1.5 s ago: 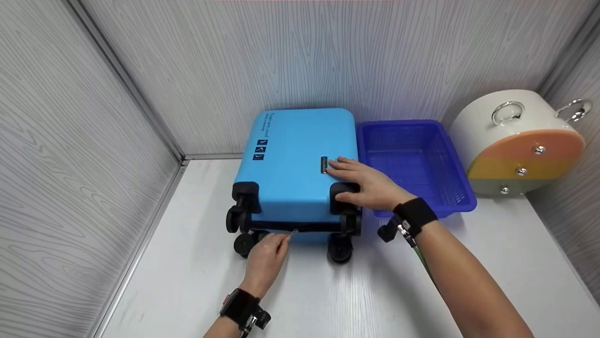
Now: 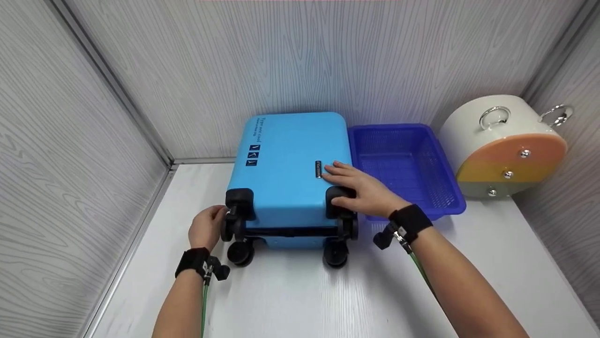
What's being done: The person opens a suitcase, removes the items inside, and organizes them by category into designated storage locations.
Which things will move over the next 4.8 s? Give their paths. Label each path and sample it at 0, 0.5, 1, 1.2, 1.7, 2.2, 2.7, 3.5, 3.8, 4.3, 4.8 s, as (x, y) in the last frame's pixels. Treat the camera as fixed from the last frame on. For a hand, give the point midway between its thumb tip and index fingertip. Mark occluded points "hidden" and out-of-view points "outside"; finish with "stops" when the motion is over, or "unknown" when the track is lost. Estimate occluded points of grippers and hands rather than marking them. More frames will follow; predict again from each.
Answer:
blue hard-shell suitcase: (292, 178) (292, 180) (292, 182) (293, 180) (293, 180) (291, 177) (283, 169) (269, 171) (261, 174) (242, 175) (237, 182)
left hand: (223, 203) (211, 195) (253, 193) (255, 195) (255, 195) (251, 193) (260, 201) (222, 188) (205, 183) (167, 186) (154, 201)
right hand: (324, 182) (324, 183) (325, 178) (331, 175) (346, 180) (346, 168) (341, 144) (316, 205) (335, 228) stops

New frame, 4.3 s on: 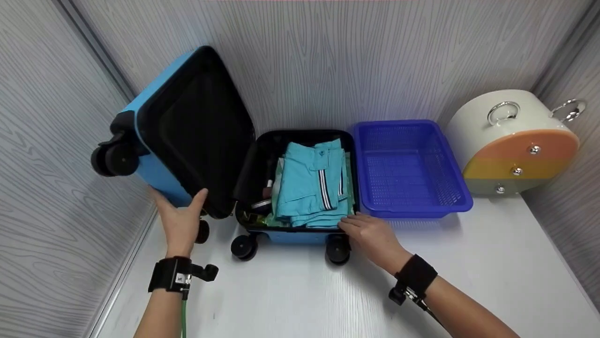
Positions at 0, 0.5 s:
left hand: (172, 181) (160, 196)

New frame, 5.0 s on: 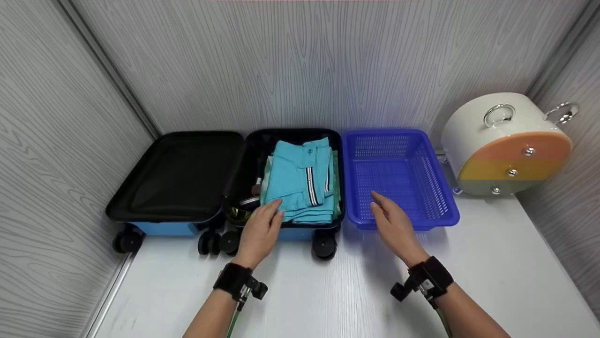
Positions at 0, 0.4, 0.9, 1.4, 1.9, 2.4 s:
folded turquoise shorts with stripe: (301, 180) (301, 180) (301, 180) (301, 180) (302, 180) (309, 165)
left hand: (279, 200) (262, 186) (265, 188) (268, 182) (267, 182) (273, 170)
right hand: (368, 192) (339, 178) (327, 177) (319, 187) (319, 184) (326, 174)

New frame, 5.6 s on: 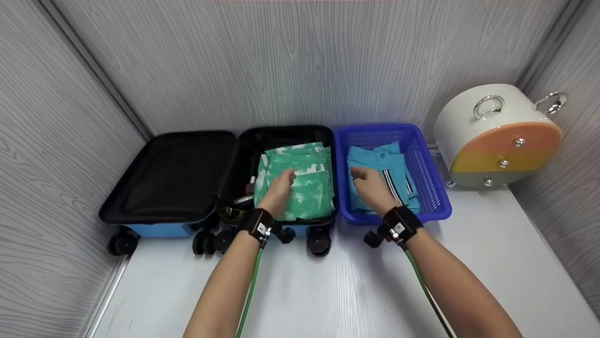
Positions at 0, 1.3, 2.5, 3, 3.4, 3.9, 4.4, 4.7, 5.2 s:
folded green tie-dye garment: (295, 180) (294, 181) (295, 179) (294, 174) (293, 169) (291, 176) (290, 182) (289, 177) (311, 156)
left hand: (289, 165) (266, 203) (265, 189) (264, 178) (256, 177) (258, 187) (262, 192) (263, 186) (285, 172)
right hand: (350, 169) (326, 186) (324, 187) (319, 192) (317, 185) (311, 179) (309, 180) (310, 177) (334, 161)

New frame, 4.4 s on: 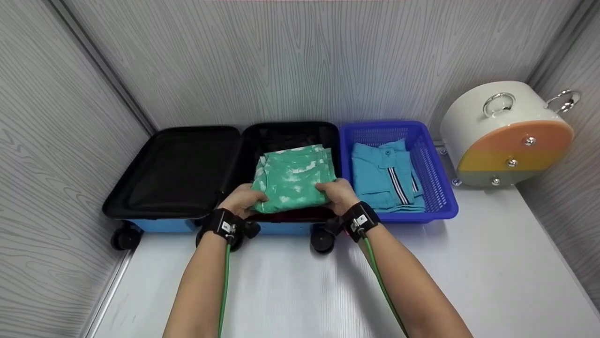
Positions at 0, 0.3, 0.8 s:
folded green tie-dye garment: (294, 179) (294, 175) (316, 153)
left hand: (266, 189) (268, 183) (290, 169)
right hand: (314, 178) (314, 175) (339, 158)

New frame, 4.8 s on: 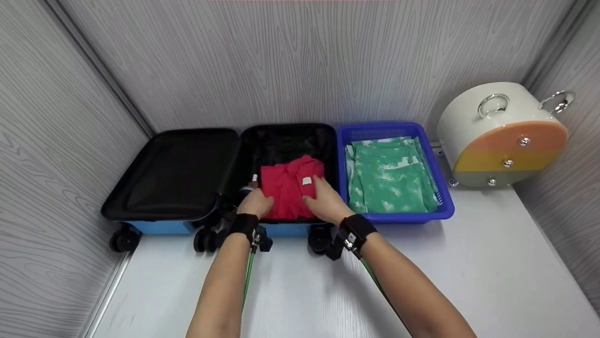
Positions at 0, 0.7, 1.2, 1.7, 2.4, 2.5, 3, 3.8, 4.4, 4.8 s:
folded red shirt: (292, 187) (293, 188) (291, 189) (290, 189) (290, 190) (290, 190) (289, 190) (309, 162) (360, 162) (380, 165)
left hand: (267, 196) (265, 204) (262, 191) (261, 194) (263, 193) (263, 194) (260, 189) (281, 161) (330, 163) (349, 165)
right hand: (305, 180) (307, 191) (302, 205) (303, 202) (301, 196) (301, 196) (304, 189) (332, 160) (384, 159) (402, 162)

